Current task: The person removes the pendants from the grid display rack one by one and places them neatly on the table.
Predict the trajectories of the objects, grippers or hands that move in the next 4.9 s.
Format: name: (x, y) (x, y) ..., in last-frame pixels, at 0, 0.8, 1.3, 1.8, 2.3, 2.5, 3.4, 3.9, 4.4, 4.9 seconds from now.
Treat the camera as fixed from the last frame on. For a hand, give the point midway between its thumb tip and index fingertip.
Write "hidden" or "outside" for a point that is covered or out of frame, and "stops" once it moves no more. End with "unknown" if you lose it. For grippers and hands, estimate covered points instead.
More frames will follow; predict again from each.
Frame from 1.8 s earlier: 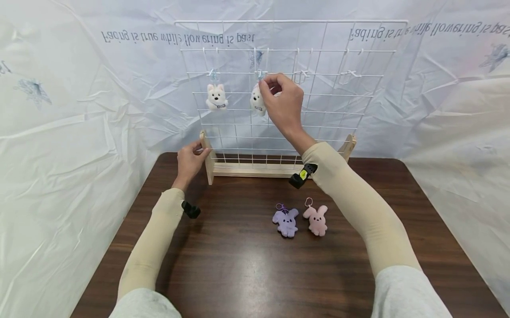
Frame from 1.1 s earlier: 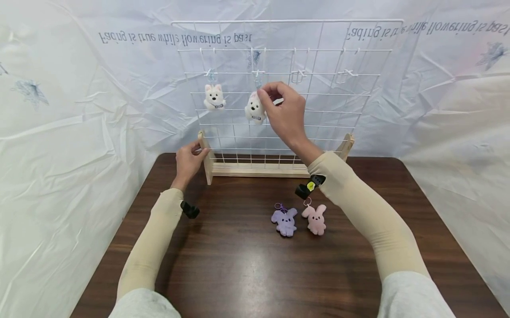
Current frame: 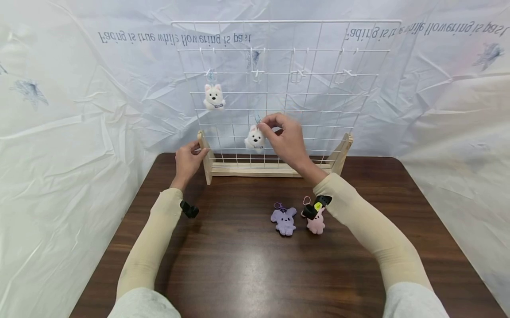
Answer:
white plush dog pendant: (255, 138) (256, 167) (254, 182) (251, 196) (250, 207) (250, 211) (250, 222) stops
right hand: (261, 124) (261, 153) (260, 168) (255, 184) (253, 195) (253, 199) (251, 210) stops

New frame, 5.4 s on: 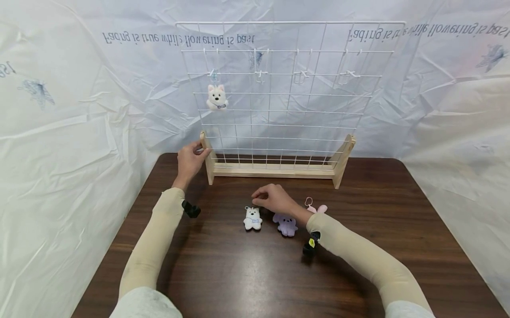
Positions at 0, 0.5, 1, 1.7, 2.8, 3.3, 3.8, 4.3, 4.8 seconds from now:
right hand: (253, 201) (255, 174) (249, 145) (237, 99) (217, 80) (214, 80) (213, 79) (214, 80) (211, 84)

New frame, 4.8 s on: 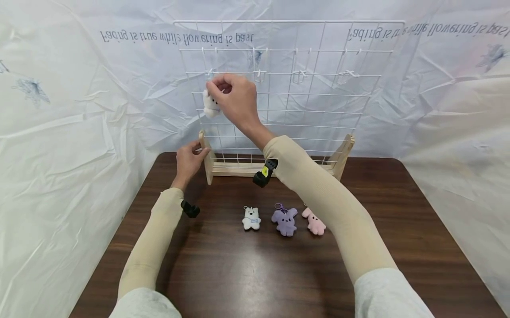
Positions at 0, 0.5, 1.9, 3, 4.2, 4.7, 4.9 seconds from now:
white plush dog pendant: (210, 103) (213, 110) (236, 145) (234, 178) (225, 203) (223, 214) (224, 217)
right hand: (209, 83) (211, 90) (237, 130) (236, 164) (229, 195) (227, 206) (227, 210)

